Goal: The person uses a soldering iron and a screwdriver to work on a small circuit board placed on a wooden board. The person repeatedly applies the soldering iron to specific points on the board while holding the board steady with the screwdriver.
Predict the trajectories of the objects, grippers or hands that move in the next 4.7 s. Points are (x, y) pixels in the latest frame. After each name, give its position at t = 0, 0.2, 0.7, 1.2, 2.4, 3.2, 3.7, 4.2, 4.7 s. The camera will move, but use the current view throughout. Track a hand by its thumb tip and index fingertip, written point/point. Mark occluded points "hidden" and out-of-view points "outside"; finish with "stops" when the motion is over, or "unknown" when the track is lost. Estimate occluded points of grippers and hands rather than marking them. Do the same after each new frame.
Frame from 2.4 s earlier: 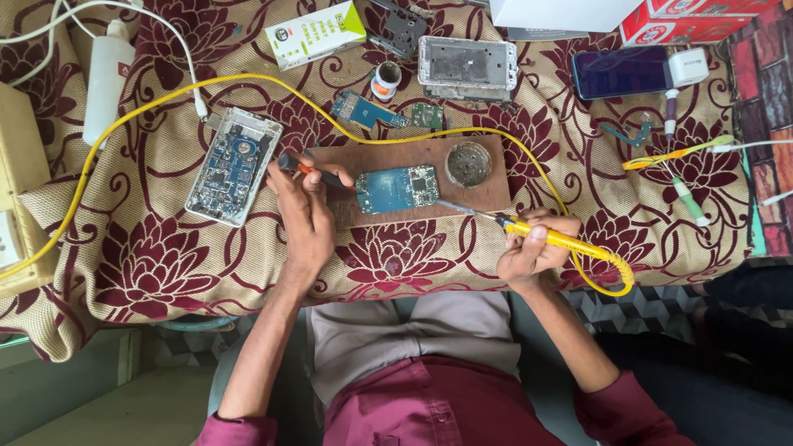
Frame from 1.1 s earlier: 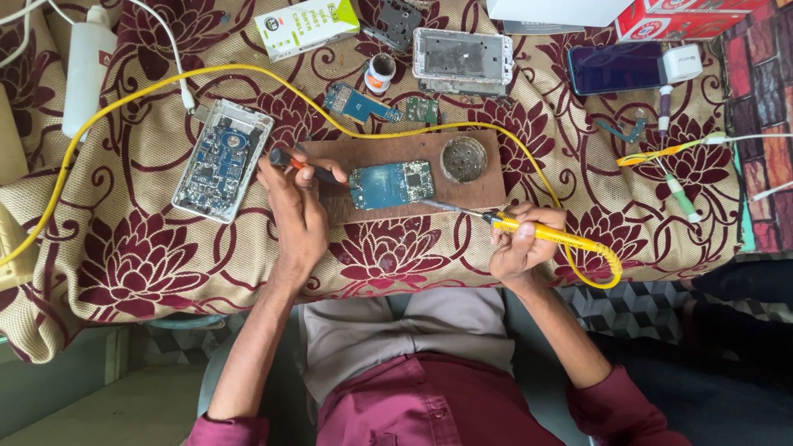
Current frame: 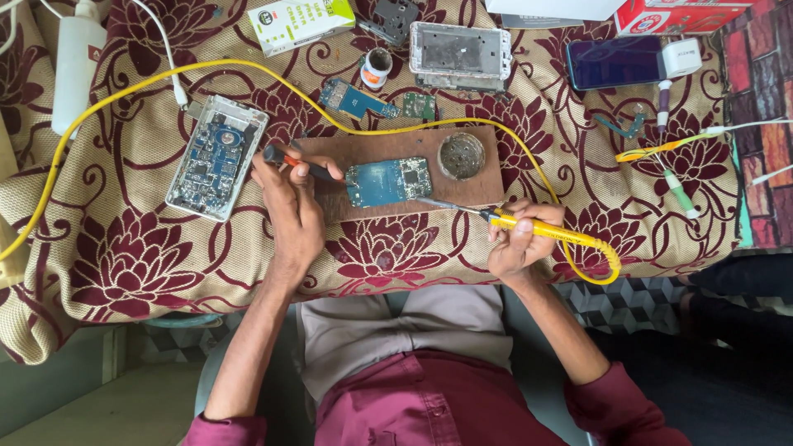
yellow soldering iron: (509, 222) (511, 224) (511, 225) (516, 221) (512, 219) (514, 218) (524, 203) (510, 216) (507, 223)
left hand: (297, 163)/(300, 157) (292, 162)/(298, 155) (292, 166)/(297, 154) (292, 165)/(298, 157) (293, 161)/(296, 160) (299, 182)/(302, 169) (301, 169)/(302, 166) stops
right hand: (521, 223)/(521, 214) (523, 222)/(524, 214) (524, 225)/(524, 215) (533, 221)/(529, 213) (524, 217)/(519, 212) (525, 221)/(522, 209) (539, 202)/(529, 197) (521, 219)/(515, 209) (515, 225)/(512, 215)

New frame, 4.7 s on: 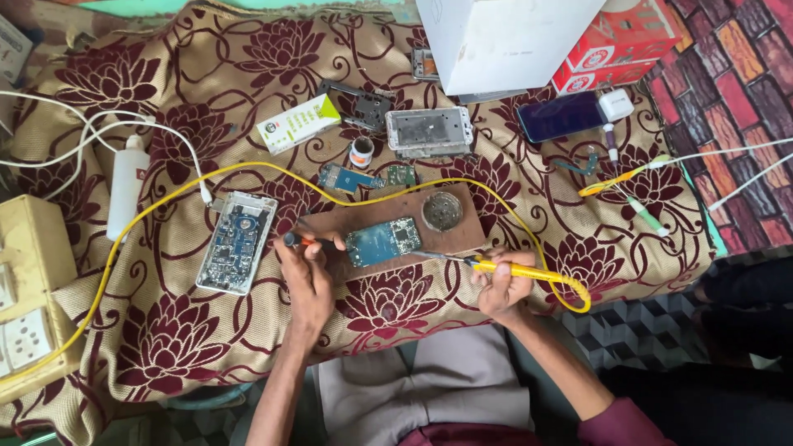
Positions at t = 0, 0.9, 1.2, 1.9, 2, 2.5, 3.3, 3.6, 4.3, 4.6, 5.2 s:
right hand: (500, 267)/(497, 260) (509, 260)/(504, 257) (512, 260)/(507, 255) (510, 253)/(505, 249) (514, 254)/(508, 250) (513, 249)/(505, 247) (504, 261)/(497, 253) (505, 260)/(497, 252) (516, 253)/(504, 249) (517, 251)/(507, 248) (509, 245)/(500, 245)

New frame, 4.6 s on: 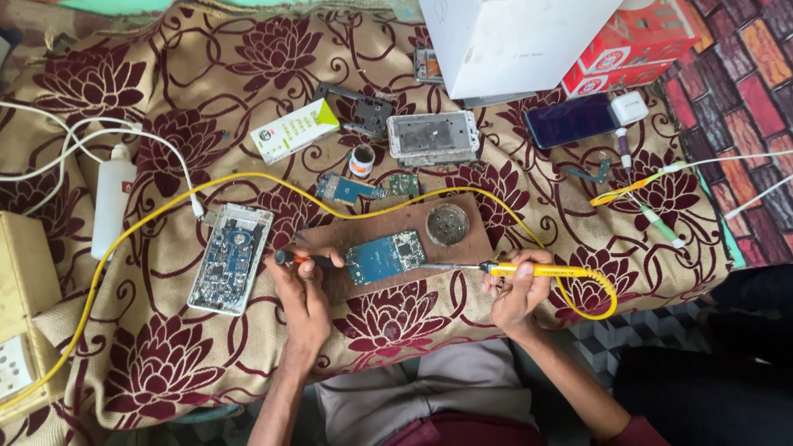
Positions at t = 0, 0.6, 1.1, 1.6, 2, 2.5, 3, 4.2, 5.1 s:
right hand: (527, 267)/(516, 262) (519, 259)/(508, 259) (510, 254)/(500, 258) (521, 251)/(506, 254) (528, 256)/(512, 256) (525, 254)/(509, 255) (515, 249)/(502, 253) (532, 259)/(517, 259) (526, 269)/(516, 269)

